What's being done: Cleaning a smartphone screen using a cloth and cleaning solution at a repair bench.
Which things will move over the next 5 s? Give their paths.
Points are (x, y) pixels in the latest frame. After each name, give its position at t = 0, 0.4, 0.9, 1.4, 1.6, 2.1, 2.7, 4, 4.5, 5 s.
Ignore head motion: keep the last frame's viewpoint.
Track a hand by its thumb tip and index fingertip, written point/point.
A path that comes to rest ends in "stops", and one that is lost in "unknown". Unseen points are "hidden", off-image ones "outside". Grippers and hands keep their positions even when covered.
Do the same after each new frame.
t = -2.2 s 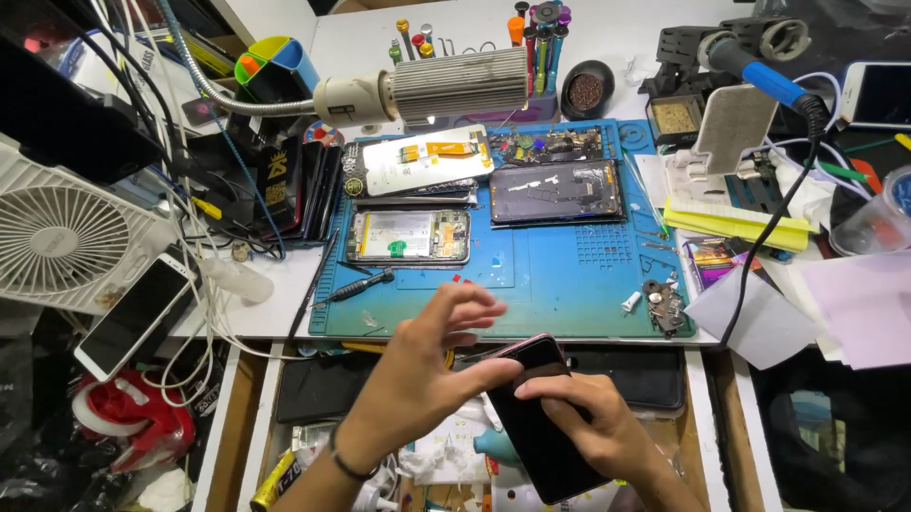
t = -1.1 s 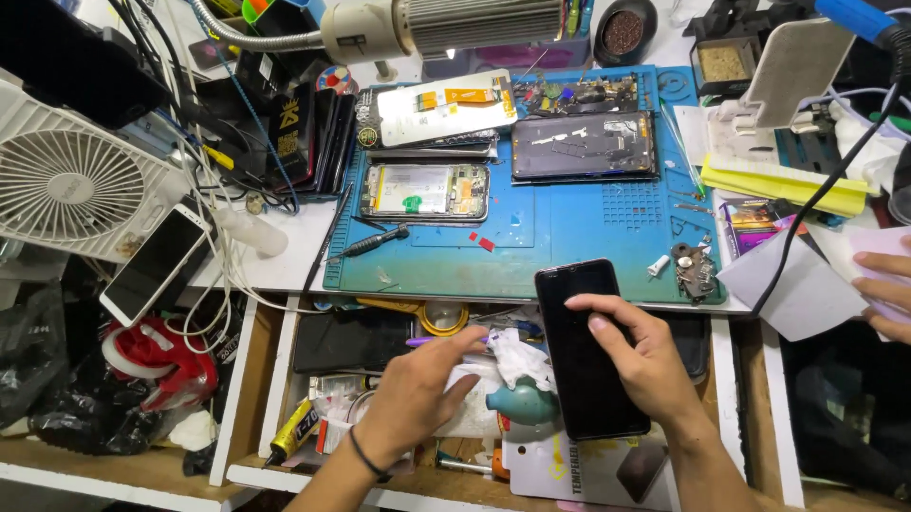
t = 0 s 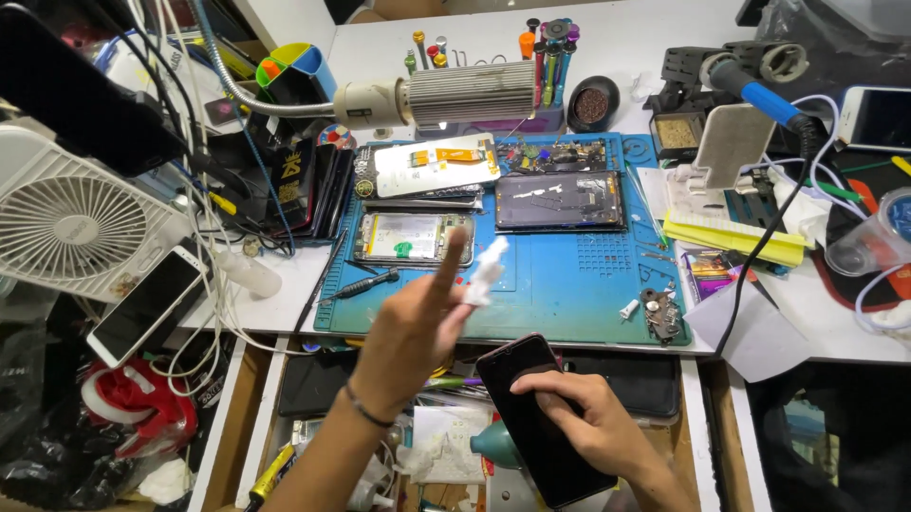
crumpled white cleaning cloth: (484, 273) (446, 420) stops
left hand: (478, 311)/(450, 247) (463, 376)/(452, 349) (535, 330)/(521, 344) (538, 332)/(520, 348) (541, 343)/(524, 347) (529, 350)/(524, 347) (534, 346)/(523, 345) (538, 339)/(523, 350) (545, 356)/(523, 350) (538, 350)/(530, 365)
right hand: (540, 394)/(514, 391) (549, 388)/(524, 379) (542, 396)/(518, 396) (545, 399)/(520, 400) (545, 400)/(519, 398) (544, 400)/(519, 398) (544, 400)/(519, 400) (546, 410)/(521, 411) (547, 411)/(521, 412) (549, 427)/(524, 429)

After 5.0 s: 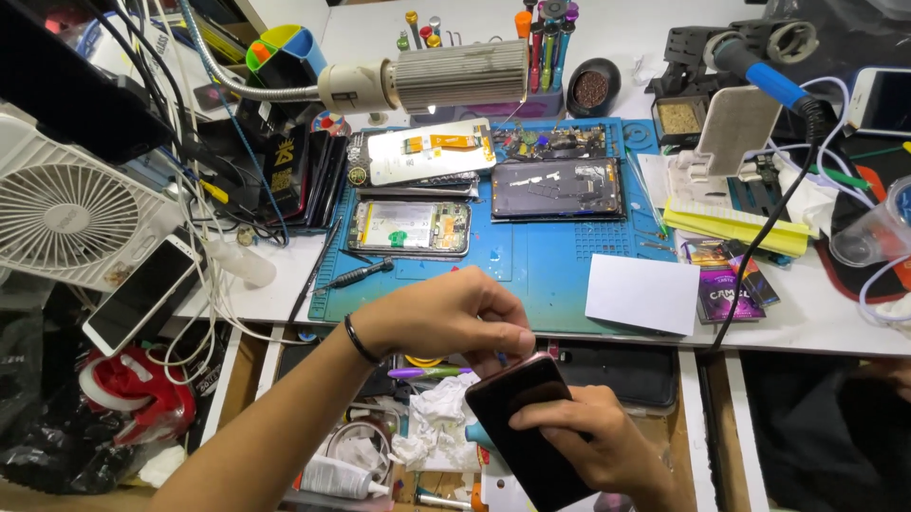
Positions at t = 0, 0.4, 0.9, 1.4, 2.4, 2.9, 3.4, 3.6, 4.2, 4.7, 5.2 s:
black smartphone with red edge: (538, 434) (534, 430) (534, 439) (531, 436) (532, 432) (520, 427) (526, 428) (525, 427) (530, 425) (556, 393) (576, 288)
left hand: (530, 344)/(523, 359) (532, 358)/(524, 371) (525, 358)/(514, 373) (518, 359)/(503, 371) (524, 353)/(573, 372) (503, 334)/(507, 342) (515, 350)/(515, 351) (515, 354)/(516, 352) (522, 353)/(531, 331) (528, 421)/(531, 378) (449, 330)/(446, 264)
right hand: (542, 422)/(516, 424) (540, 433)/(516, 435) (548, 440)/(551, 381) (545, 434)/(545, 384) (543, 432)/(537, 379) (522, 410)/(517, 387) (528, 406)/(546, 402) (527, 406)/(544, 402) (534, 403)/(549, 396) (569, 359)/(588, 347) (563, 311)/(558, 262)

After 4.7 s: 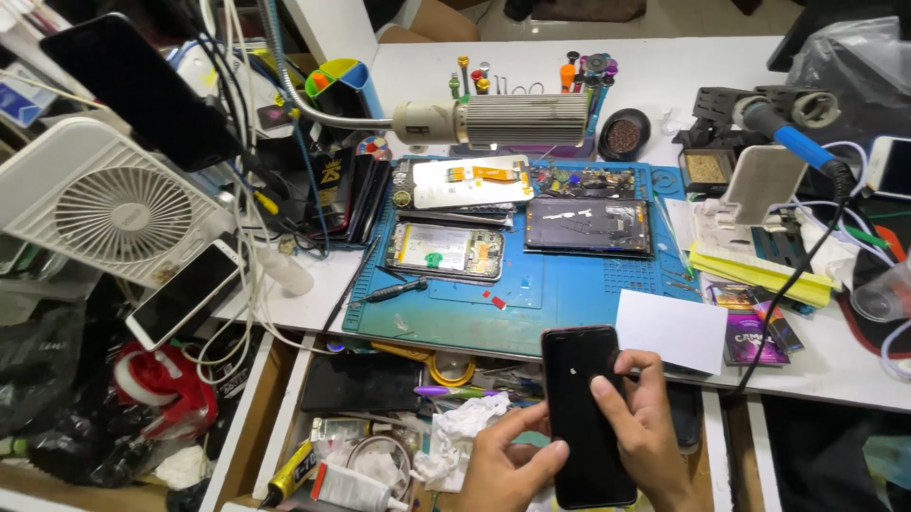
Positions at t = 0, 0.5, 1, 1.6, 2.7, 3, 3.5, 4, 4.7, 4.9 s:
black smartphone with red edge: (587, 417) (616, 314) (673, 318) (694, 326) (693, 320) (688, 318) (681, 316) (694, 315) stops
crumpled white cleaning cloth: (461, 430) (461, 430) (466, 394) (550, 382) (549, 327) (536, 319) stops
translucent plastic solution bottle: (285, 270) (285, 270) (285, 270) (285, 270) (285, 270) (285, 270) (265, 268) (525, 401) (534, 382) (529, 388)
left hand: (561, 441)/(562, 400) (501, 343)/(497, 282) (464, 390)/(467, 388) (382, 292)/(355, 260) (512, 329)/(527, 333) (382, 305)/(397, 299) (290, 269)/(265, 260) (555, 392)/(497, 386) (562, 373)/(512, 372) (554, 383)/(531, 383)
right hand: (601, 383)/(619, 374) (605, 334)/(598, 288) (663, 334)/(658, 294) (700, 343)/(667, 323) (692, 338)/(670, 301) (688, 336)/(670, 298) (682, 332)/(667, 292) (692, 328)/(683, 289) (694, 328)/(683, 289) (694, 329)/(677, 296)

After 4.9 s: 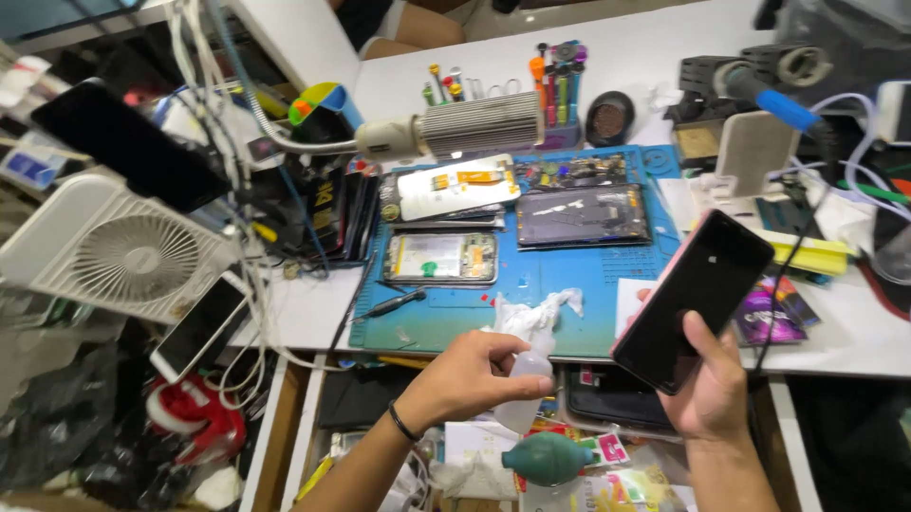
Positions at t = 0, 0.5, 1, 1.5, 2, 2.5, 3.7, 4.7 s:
black smartphone with red edge: (692, 302) (688, 307) (688, 304) (684, 307) (675, 309) (673, 310) (656, 319) (623, 333)
crumpled white cleaning cloth: (532, 317) (532, 317) (560, 303) (531, 345) (529, 343) (517, 334) (501, 322) (575, 340)
translucent plastic solution bottle: (522, 391) (277, 296) (295, 294) stops
left hand: (548, 383)/(527, 385) (302, 301)/(285, 291) (568, 313)/(563, 293) (532, 304)/(553, 310) (545, 319)/(548, 277) (537, 295)/(542, 285) (511, 283)/(513, 262) (593, 304)/(579, 309)
right hand: (690, 315)/(673, 282) (686, 314)/(667, 287) (687, 311)/(668, 286) (684, 312)/(668, 280) (674, 312)/(652, 292) (673, 313)/(654, 292) (649, 319)/(637, 302) (617, 336)/(626, 297)

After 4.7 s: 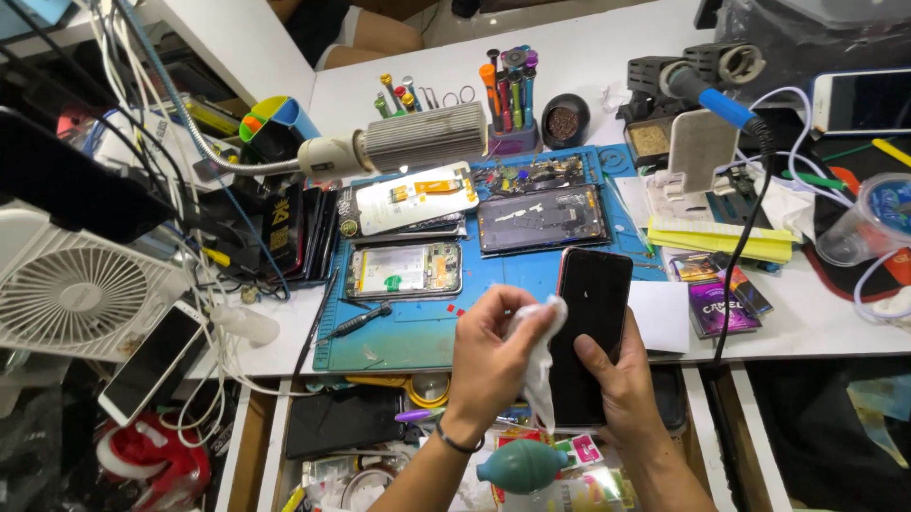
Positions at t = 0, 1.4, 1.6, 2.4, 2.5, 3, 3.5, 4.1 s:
black smartphone with red edge: (588, 336) (601, 327) (597, 328) (597, 330) (581, 342) (572, 344) (562, 354) (576, 347)
crumpled white cleaning cloth: (538, 348) (537, 380) (539, 374) (535, 416) (534, 359) (531, 350) (517, 311) (532, 368)
left hand: (554, 310)/(541, 316) (561, 382)/(558, 366) (559, 375)/(557, 357) (561, 374)/(541, 380) (556, 324)/(535, 331) (543, 329)/(523, 339) (527, 277)/(511, 292) (545, 336)/(529, 348)
right hand: (582, 339)/(589, 299) (593, 325)/(604, 288) (591, 325)/(603, 290) (593, 326)/(601, 285) (577, 343)/(584, 303) (566, 340)/(607, 276) (550, 351)/(595, 281) (569, 343)/(608, 276)

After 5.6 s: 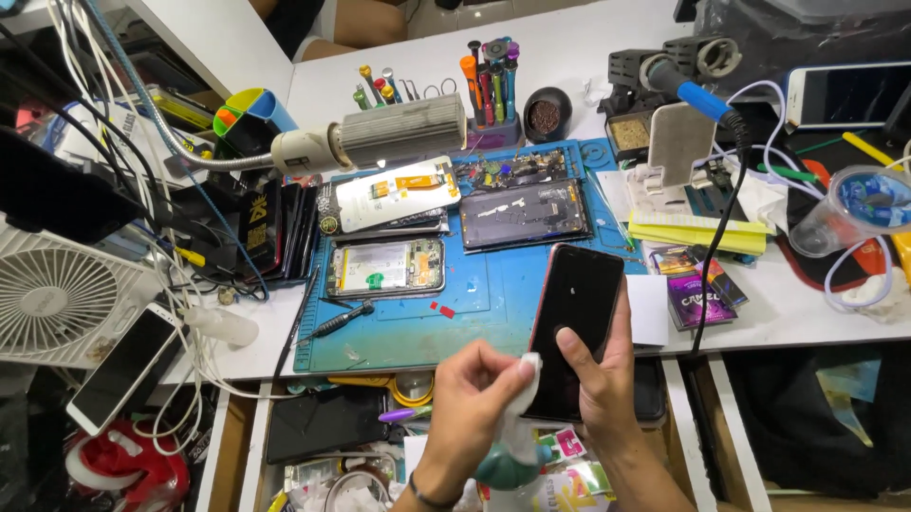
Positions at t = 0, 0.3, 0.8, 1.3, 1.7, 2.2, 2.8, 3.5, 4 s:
black smartphone with red edge: (572, 331) (567, 336) (554, 342) (543, 349) (560, 331) (550, 343) (550, 340) (578, 325) (570, 330)
crumpled white cleaning cloth: (521, 401) (517, 385) (513, 357) (493, 328) (528, 344) (516, 307) (515, 288) (511, 439) (519, 382)
left hand: (535, 364)/(520, 378) (528, 352)/(512, 370) (523, 325)/(508, 342) (504, 283)/(489, 309) (535, 323)/(524, 337) (516, 279)/(506, 301) (516, 260)/(505, 279) (519, 396)/(512, 404) (529, 347)/(520, 360)
right hand: (564, 331)/(615, 270) (557, 333)/(611, 269) (547, 340)/(591, 273) (532, 348)/(574, 271) (554, 325)/(594, 263) (543, 336)/(584, 270) (542, 335)/(582, 265) (574, 322)/(631, 266) (562, 330)/(623, 272)

